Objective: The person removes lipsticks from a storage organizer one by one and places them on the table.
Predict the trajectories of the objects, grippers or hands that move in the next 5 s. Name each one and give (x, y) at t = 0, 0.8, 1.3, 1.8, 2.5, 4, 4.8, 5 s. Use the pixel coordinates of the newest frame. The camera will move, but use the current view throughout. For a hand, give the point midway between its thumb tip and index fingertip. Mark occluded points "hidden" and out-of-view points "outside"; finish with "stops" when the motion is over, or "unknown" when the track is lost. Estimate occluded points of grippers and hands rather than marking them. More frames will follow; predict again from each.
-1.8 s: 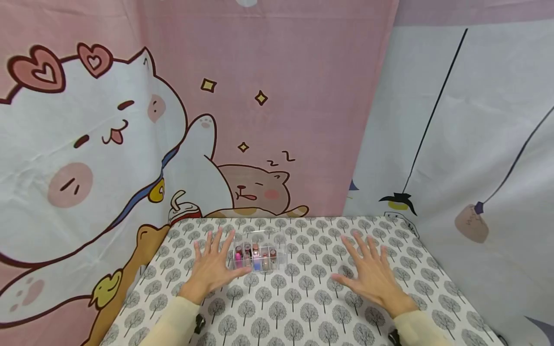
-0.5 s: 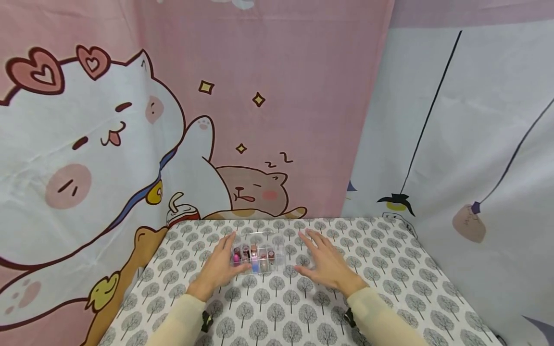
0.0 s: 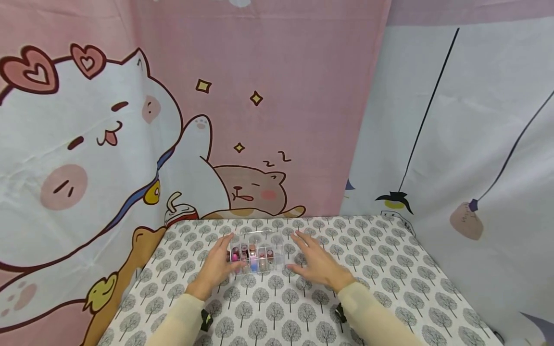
clear plastic lipstick organizer: (256, 253) (263, 256) (272, 262) (279, 267) (288, 268) stops
rose-gold lipstick: (252, 248) (260, 252) (268, 256) (274, 261) (284, 264) stops
black lipstick: (244, 250) (252, 254) (259, 259) (266, 263) (275, 266) stops
dark red lipstick: (235, 251) (242, 254) (250, 258) (256, 263) (265, 265) (268, 266) hidden hidden
left hand: (245, 249) (252, 253) (260, 258) (266, 263) (276, 265) (280, 263) (295, 258) (296, 259)
right hand: (295, 251) (291, 251) (298, 255) (305, 258) (314, 262) stops

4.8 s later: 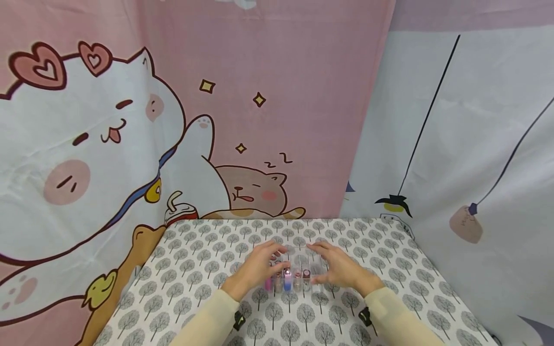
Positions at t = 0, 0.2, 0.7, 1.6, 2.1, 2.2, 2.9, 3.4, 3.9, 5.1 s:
rose-gold lipstick: (286, 264) (286, 264) (286, 264) (287, 265) (287, 265) (288, 265) (288, 263) (288, 262) (286, 260) (266, 243)
left hand: (295, 259) (296, 259) (297, 263) (298, 265) (297, 265) (297, 265) (296, 261) (296, 256) (294, 252) (269, 234)

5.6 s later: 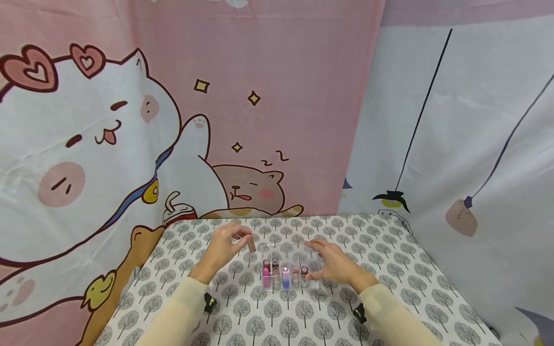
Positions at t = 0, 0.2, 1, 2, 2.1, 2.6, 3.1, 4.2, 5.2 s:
rose-gold lipstick: (251, 245) (249, 250) (247, 257) (247, 258) (247, 258) (247, 259) (247, 259) hidden hidden
left hand: (256, 237) (254, 242) (253, 251) (254, 251) (254, 250) (255, 247) (260, 246) (281, 258) (283, 261)

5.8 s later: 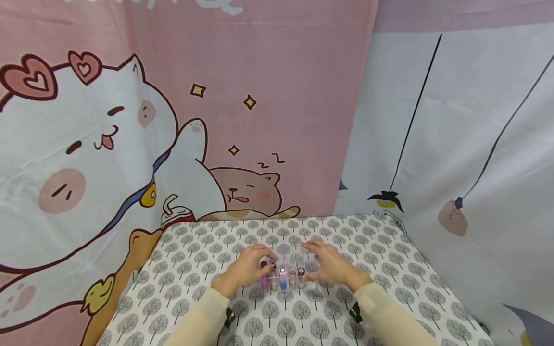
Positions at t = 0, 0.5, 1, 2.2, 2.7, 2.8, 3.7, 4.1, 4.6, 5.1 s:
black lipstick: (272, 266) (273, 266) (273, 265) (275, 261) (274, 255) (273, 255) (261, 246) (253, 244) (242, 243) (235, 245)
left hand: (281, 264) (281, 263) (281, 261) (281, 253) (280, 248) (279, 247) (266, 238) (258, 237) (247, 237) (239, 238)

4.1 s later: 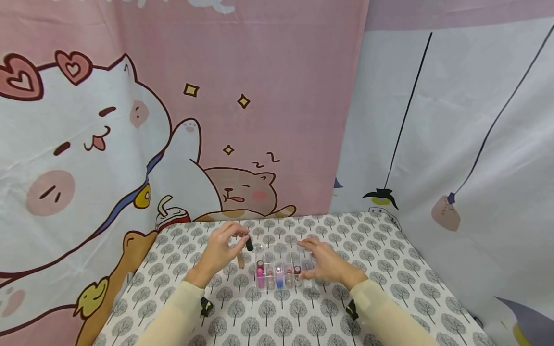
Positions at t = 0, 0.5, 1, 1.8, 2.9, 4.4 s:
black lipstick: (248, 243) (237, 243) (230, 245) (229, 255) (230, 259) (232, 260)
left hand: (254, 236) (242, 237) (234, 237) (233, 247) stops

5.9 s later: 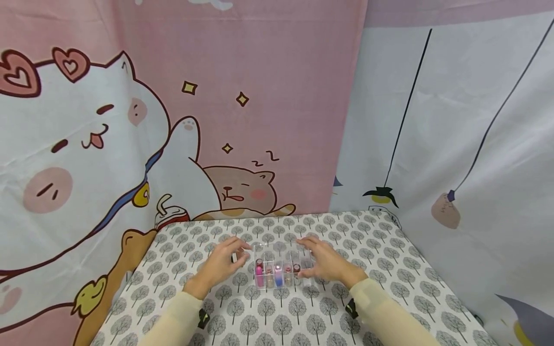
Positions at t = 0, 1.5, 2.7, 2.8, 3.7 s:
left hand: (255, 254) (267, 262) stops

